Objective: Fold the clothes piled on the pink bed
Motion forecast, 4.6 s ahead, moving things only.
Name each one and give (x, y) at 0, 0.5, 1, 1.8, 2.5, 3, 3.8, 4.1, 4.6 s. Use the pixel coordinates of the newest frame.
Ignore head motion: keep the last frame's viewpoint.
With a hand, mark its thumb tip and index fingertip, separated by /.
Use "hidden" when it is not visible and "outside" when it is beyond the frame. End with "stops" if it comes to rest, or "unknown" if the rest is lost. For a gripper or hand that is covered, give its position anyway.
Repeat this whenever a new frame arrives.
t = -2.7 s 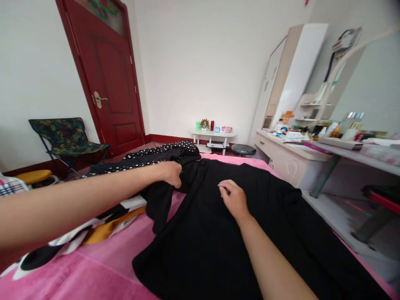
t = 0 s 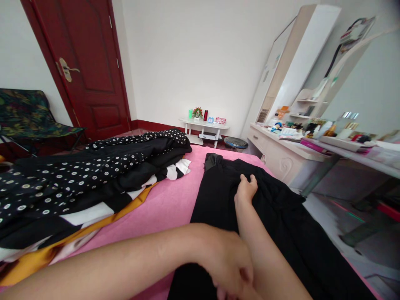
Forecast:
black long-sleeved top: (230, 212) (231, 219) (239, 211) (232, 209) (233, 241) (239, 251) (237, 240) (237, 244) (248, 228)
left hand: (243, 294)/(237, 288) (229, 196)/(223, 183) unknown
right hand: (242, 174)/(251, 172) (258, 180)/(265, 173) (228, 170)/(231, 166) (213, 160)/(213, 156) (235, 185)/(234, 180) (233, 190)/(236, 177) (233, 189)/(237, 180) (245, 188)/(251, 179) (273, 178)/(271, 171)

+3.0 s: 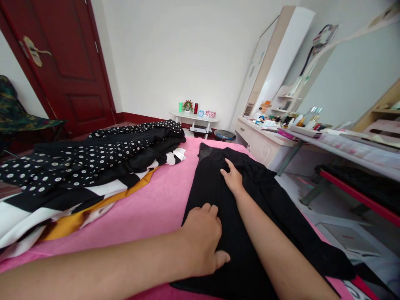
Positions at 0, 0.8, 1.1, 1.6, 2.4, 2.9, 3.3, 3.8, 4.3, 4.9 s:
black long-sleeved top: (228, 208) (227, 202) (227, 206) (235, 197) (237, 194) (229, 205) (233, 197) (227, 194) (223, 187) (221, 189)
left hand: (233, 255)/(218, 224) (237, 257)/(236, 250) (233, 188)/(233, 185) (224, 176)/(221, 168) (223, 176)/(221, 168) (212, 164)/(213, 159) (205, 158)/(206, 156) (211, 171)/(215, 166) (212, 172)/(218, 168) (211, 167)/(215, 164)
right hand: (223, 170)/(226, 160) (224, 169)/(226, 162) (233, 167)/(237, 161) (254, 159)/(253, 154) (287, 117)/(295, 116) (259, 102)/(260, 100) (198, 249)/(192, 227) (221, 161)/(219, 159) (215, 152)/(217, 154) (211, 151)/(210, 151)

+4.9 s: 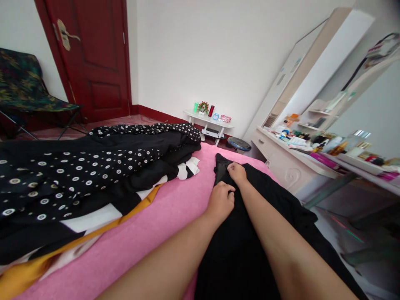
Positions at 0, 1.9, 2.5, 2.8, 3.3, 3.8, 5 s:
black long-sleeved top: (241, 225) (270, 263) (252, 260) (256, 261) (266, 266) (254, 252) (239, 237)
left hand: (232, 194)/(237, 191) (247, 214)/(248, 204) (239, 207)/(243, 196) (240, 185)/(240, 187) (258, 133)/(257, 138) (217, 143)/(218, 137) (248, 204)/(239, 186)
right hand: (230, 168)/(229, 168) (396, 209)/(383, 213) outside outside outside outside (229, 171)/(230, 165)

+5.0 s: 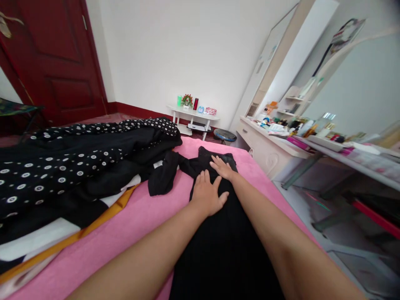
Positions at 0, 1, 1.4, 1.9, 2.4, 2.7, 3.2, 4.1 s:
black long-sleeved top: (222, 225) (217, 270) (213, 238) (216, 250) (218, 253) (229, 228) (222, 248) (233, 281)
left hand: (228, 193)/(219, 176) (202, 256)/(211, 229) (173, 198)/(166, 184) (174, 143)/(177, 142) (166, 107)/(177, 105) unknown
right hand: (211, 163)/(212, 157) (221, 242)/(208, 244) (224, 206)/(217, 206) (226, 206)/(219, 206) (228, 204)/(222, 202) (260, 195)/(246, 189) (241, 200)/(236, 192) outside

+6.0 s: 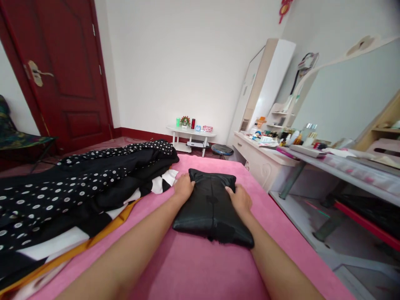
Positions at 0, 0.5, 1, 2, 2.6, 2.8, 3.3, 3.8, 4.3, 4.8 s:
black long-sleeved top: (212, 207) (215, 181) (213, 185) (211, 187) (217, 185) (216, 183) (214, 182) (211, 185) (211, 181) (210, 185)
left hand: (195, 180)/(193, 175) (204, 161)/(197, 153) (185, 200)/(196, 193) (199, 206)/(202, 201) (216, 169)/(215, 160) (224, 181)/(218, 168) (222, 185)/(215, 174) (218, 184)/(214, 174) (214, 192)/(208, 181) (194, 191)/(190, 181)
right hand: (227, 182)/(232, 182) (233, 161)/(237, 158) (241, 207)/(234, 197) (234, 208)/(228, 207) (232, 211)/(228, 215) (233, 211)/(229, 215) (224, 169)/(219, 165) (217, 176)/(217, 170) (222, 186)/(225, 180) (231, 190)/(237, 189)

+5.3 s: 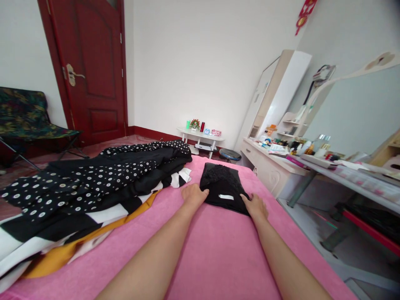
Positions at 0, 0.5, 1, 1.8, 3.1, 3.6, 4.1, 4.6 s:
black long-sleeved top: (224, 187) (226, 183) (232, 177) (238, 171) stops
left hand: (208, 189)/(199, 191) (229, 207)/(227, 190) (211, 195)/(212, 186) (217, 195)/(217, 190) (219, 197)/(218, 191) (219, 198)/(218, 191) (222, 204)/(217, 193) (212, 226)/(210, 211)

